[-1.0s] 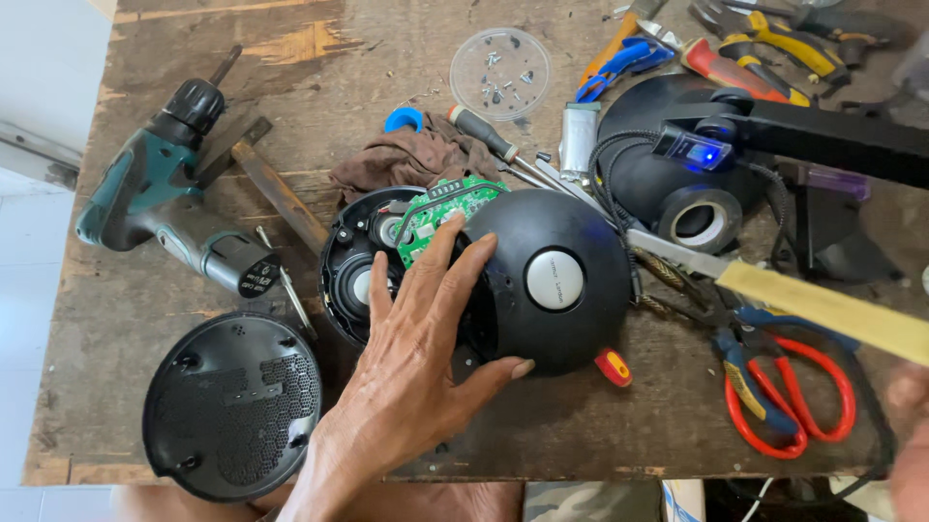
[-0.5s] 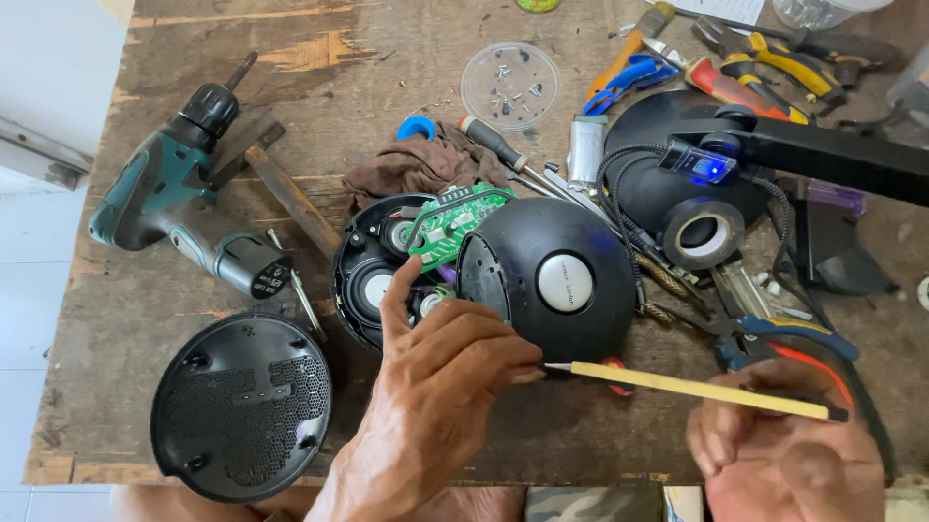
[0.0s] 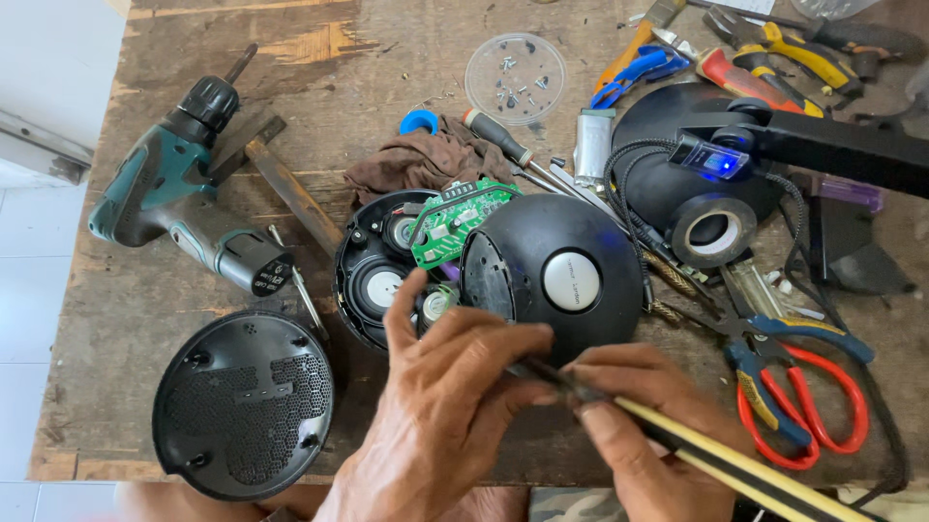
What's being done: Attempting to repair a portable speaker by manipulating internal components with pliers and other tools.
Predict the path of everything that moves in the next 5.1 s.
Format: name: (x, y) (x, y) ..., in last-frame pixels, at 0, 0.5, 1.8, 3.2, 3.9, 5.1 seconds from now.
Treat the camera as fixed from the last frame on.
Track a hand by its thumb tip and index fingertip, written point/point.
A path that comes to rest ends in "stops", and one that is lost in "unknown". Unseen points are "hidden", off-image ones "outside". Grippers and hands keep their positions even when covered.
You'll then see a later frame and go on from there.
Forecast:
yellow utility knife: (697, 449) (675, 412) (685, 413) (669, 415) (703, 416) (663, 423)
black domed speaker shell with silver badge: (553, 281) (553, 284) (554, 284) (554, 279) (573, 288) (567, 292)
left hand: (547, 387)/(540, 348) (535, 388)/(498, 245) (533, 390)/(501, 253) (531, 389)/(502, 251) (531, 377)/(505, 247) (524, 386)/(496, 252)
right hand: (599, 410)/(587, 375) (580, 340)/(578, 319) (570, 336)/(575, 321) (563, 334)/(564, 318) (611, 351)/(608, 333) (564, 352)/(564, 338)

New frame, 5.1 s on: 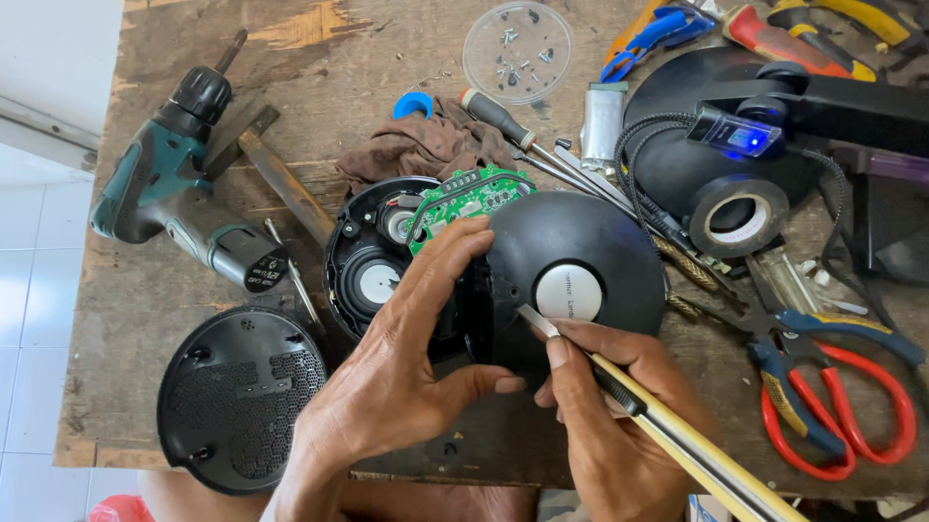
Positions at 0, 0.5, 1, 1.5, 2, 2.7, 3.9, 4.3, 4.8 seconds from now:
yellow utility knife: (671, 431) (682, 421) (689, 423) (716, 409) (640, 433) (542, 444) (552, 442) (614, 435) (634, 434)
black domed speaker shell with silver badge: (563, 287) (562, 285) (560, 285) (550, 285) (533, 280) (523, 281) (522, 277) (527, 273) (529, 272)
left hand: (518, 388)/(486, 244) (523, 387)/(491, 244) (521, 387)/(488, 244) (520, 387)/(484, 245) (517, 384)/(475, 246) (502, 358)/(472, 247) (501, 378)/(480, 247) (518, 384)/(475, 245) (519, 387)/(472, 247)
right hand: (563, 351)/(564, 335) (567, 350)/(569, 335) (566, 348)/(569, 333) (562, 327)/(554, 338) (555, 335)/(551, 333) (529, 341)/(526, 344) (523, 326)/(519, 328) (542, 323)/(538, 330) (546, 326)/(540, 333)

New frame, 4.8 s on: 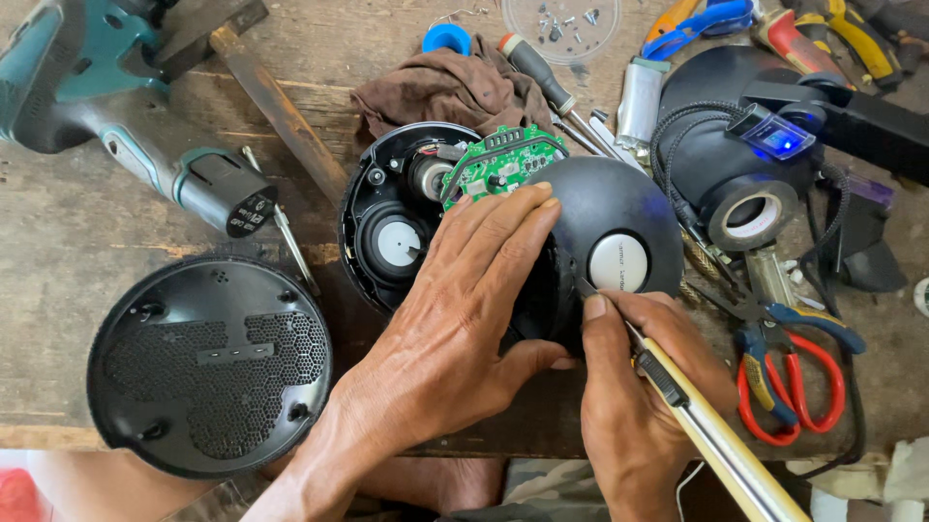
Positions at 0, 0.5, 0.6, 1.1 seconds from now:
yellow utility knife: (700, 423) (647, 427) (641, 424) (691, 421)

